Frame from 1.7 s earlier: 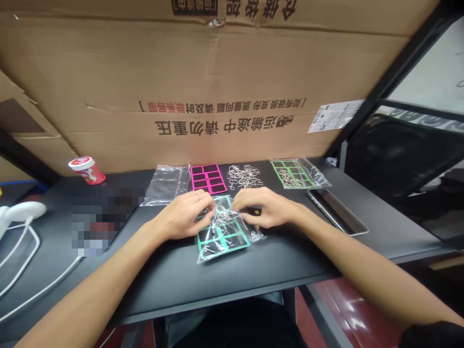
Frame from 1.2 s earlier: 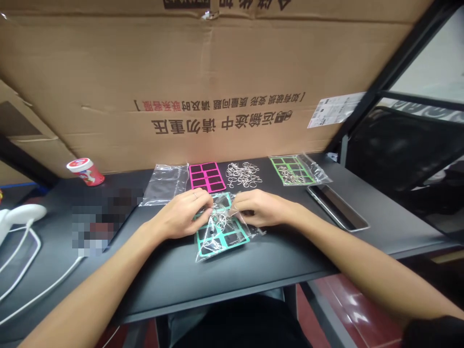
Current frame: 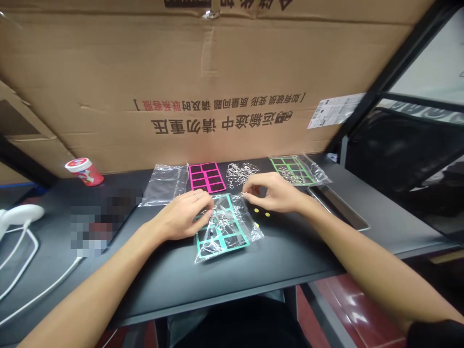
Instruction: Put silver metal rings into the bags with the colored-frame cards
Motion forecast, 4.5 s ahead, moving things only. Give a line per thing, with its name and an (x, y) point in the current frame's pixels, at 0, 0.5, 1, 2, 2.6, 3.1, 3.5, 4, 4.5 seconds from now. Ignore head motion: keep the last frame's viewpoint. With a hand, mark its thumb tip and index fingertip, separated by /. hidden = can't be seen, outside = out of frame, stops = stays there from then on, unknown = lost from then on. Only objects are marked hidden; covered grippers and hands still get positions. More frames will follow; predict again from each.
right hand: (245, 197)/(247, 200) (248, 176)/(249, 179) (247, 184)/(242, 181) (236, 226)/(237, 226) (244, 184)/(245, 185) (251, 196)/(250, 199) (236, 227)/(234, 222) (249, 203)/(245, 204) (232, 226)/(226, 225)

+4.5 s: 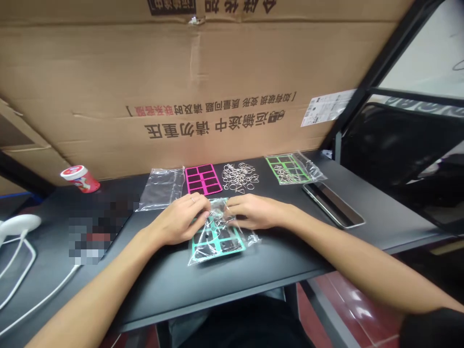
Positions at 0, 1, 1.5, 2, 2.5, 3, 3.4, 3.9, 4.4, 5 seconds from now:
teal-framed card: (215, 231) (217, 230) (218, 231) (217, 231) (214, 231) (214, 230) (213, 230) (215, 228) (207, 204) (207, 187)
clear plastic bag: (220, 232) (222, 231) (222, 232) (220, 232) (218, 231) (218, 231) (217, 230) (221, 229) (212, 205) (206, 185)
left hand: (206, 214)/(209, 215) (207, 213)/(209, 216) (207, 214)/(209, 215) (207, 214)/(208, 216) (206, 212)/(208, 215) (206, 213)/(208, 215) (206, 213)/(209, 215) (205, 212)/(208, 214) (199, 197)/(198, 187) (199, 188)/(195, 179)
right hand: (229, 227)/(224, 227) (238, 184)/(242, 183) (241, 217)/(244, 219) (231, 220)/(220, 217) (238, 216)/(236, 222) (248, 174)/(240, 167) (237, 227)/(232, 219) (251, 188)/(247, 191) (233, 204)/(232, 203) (231, 188)/(234, 190)

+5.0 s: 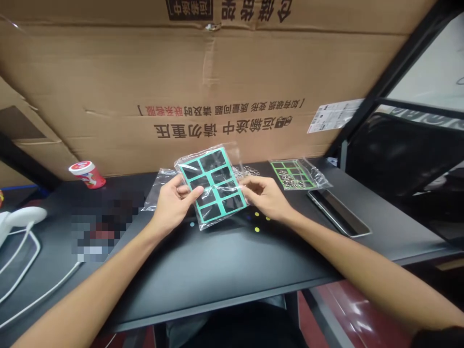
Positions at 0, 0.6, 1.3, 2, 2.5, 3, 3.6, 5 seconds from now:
clear plastic bag: (214, 186) (211, 185) (188, 185) (169, 185) (170, 182) (170, 181) (167, 186) (167, 186)
clear bag with green-framed card: (299, 175) (299, 175) (299, 175) (299, 175) (297, 174) (296, 171) (253, 167) (223, 235)
right hand: (237, 190)/(239, 192) (234, 201)/(244, 206) (237, 186)/(239, 184) (236, 221)/(217, 204) (279, 166)/(286, 158) (302, 162)/(305, 163) (265, 163)/(265, 159) (243, 234)/(228, 223)

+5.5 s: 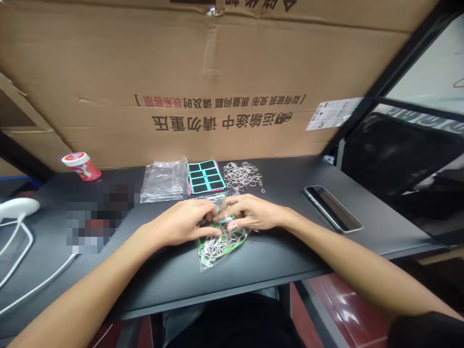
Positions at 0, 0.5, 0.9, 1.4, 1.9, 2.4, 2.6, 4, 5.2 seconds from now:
clear bag with green-framed card: (221, 234) (220, 228) (224, 227) (220, 224) stops
left hand: (222, 235)/(212, 224) (214, 217)/(212, 220) (213, 215)/(213, 220) (209, 207)/(216, 209) (210, 209)/(212, 214) (211, 212)/(212, 217) stops
right hand: (227, 233)/(215, 225) (234, 239)/(224, 225) (234, 235)/(233, 225) (239, 226)/(234, 223) (245, 187)/(244, 183) (236, 230)/(233, 224) (238, 228)/(240, 224) (228, 233)/(222, 222) (240, 225)/(233, 222)

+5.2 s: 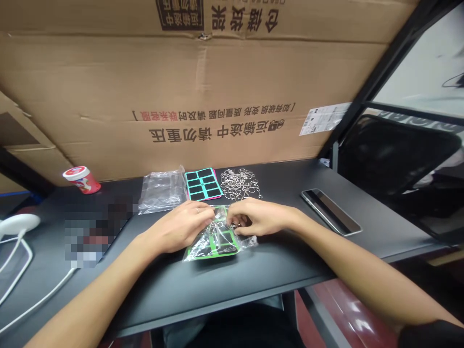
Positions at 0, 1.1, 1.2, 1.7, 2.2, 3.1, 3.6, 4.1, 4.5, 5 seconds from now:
right hand: (239, 233)/(232, 229) (239, 194)/(235, 190) (237, 202)/(233, 198) (247, 225)/(240, 222) (225, 234)/(217, 229) (232, 225)/(234, 218) (248, 235)/(246, 235) (230, 222)/(228, 221) (232, 226)/(232, 228) (237, 211)/(240, 210)

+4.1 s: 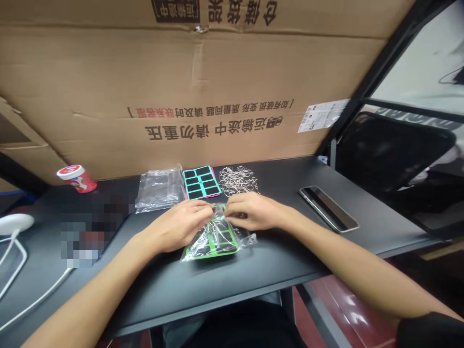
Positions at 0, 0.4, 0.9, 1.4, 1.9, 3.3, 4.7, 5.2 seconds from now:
right hand: (228, 220)/(226, 219) (230, 224)/(230, 226) (234, 209)/(237, 208) (236, 220)/(237, 220) (220, 238)/(213, 236) (233, 223)/(235, 224) (250, 228)/(245, 229) (247, 222)/(248, 221)

